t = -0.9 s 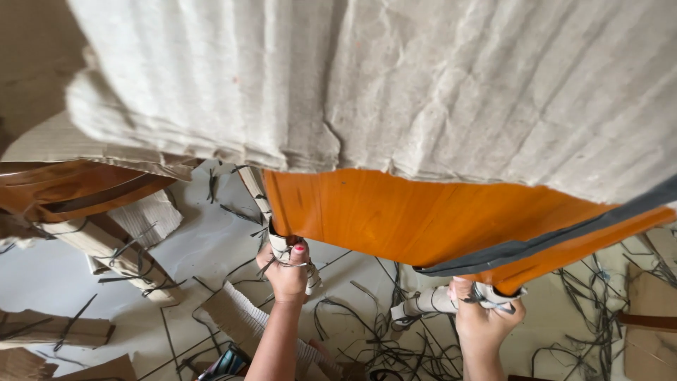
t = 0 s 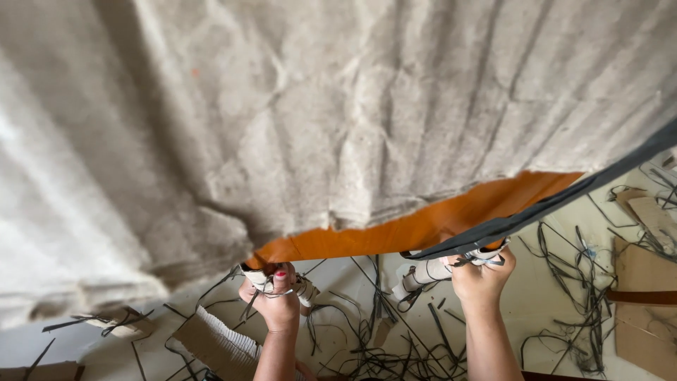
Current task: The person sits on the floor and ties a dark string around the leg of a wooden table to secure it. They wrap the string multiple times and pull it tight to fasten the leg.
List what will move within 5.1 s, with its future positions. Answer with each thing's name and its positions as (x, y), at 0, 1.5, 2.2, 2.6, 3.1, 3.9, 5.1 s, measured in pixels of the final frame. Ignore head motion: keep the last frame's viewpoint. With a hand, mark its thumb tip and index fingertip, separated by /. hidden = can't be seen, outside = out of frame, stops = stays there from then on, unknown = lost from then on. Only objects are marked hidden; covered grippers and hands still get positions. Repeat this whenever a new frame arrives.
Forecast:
orange wooden chair with cardboard-wrapped legs: (423, 222) (405, 132) (366, 124) (349, 126) (357, 104) (358, 115) (403, 188)
left hand: (280, 268)/(284, 276) (298, 209)/(289, 218) (278, 188)/(269, 202) (272, 190)/(266, 203) (266, 196)/(266, 213) (273, 201)/(275, 218) outside/(282, 372)
right hand: (448, 245)/(467, 264) (456, 230)/(458, 257) (429, 224)/(424, 235) (418, 207)/(430, 218) (415, 205)/(430, 218) (416, 186)/(425, 200) outside/(345, 378)

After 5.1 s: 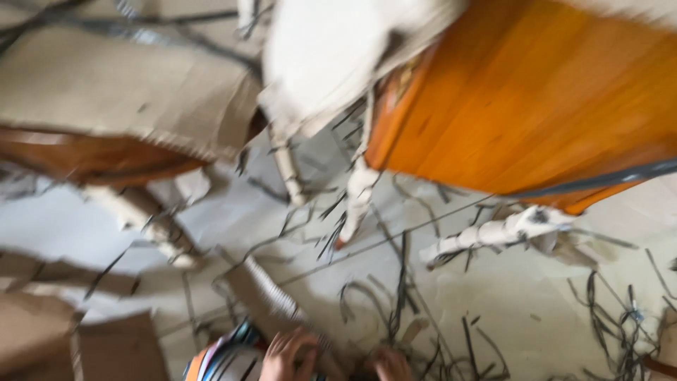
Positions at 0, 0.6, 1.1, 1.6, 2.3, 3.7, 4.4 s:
corrugated cardboard strip: (270, 302) (257, 321) (296, 352) (310, 353) (355, 357) outside outside
open cardboard box: (69, 341) (69, 341) (69, 341) (69, 341) (69, 341) outside outside
dark scissors: hidden hidden (386, 374) outside hidden hidden hidden
left hand: (311, 351)/(314, 341) outside/(318, 364) outside outside outside outside outside
right hand: (367, 373)/(368, 362) outside/(334, 375) (427, 369)/(425, 360) outside outside outside outside

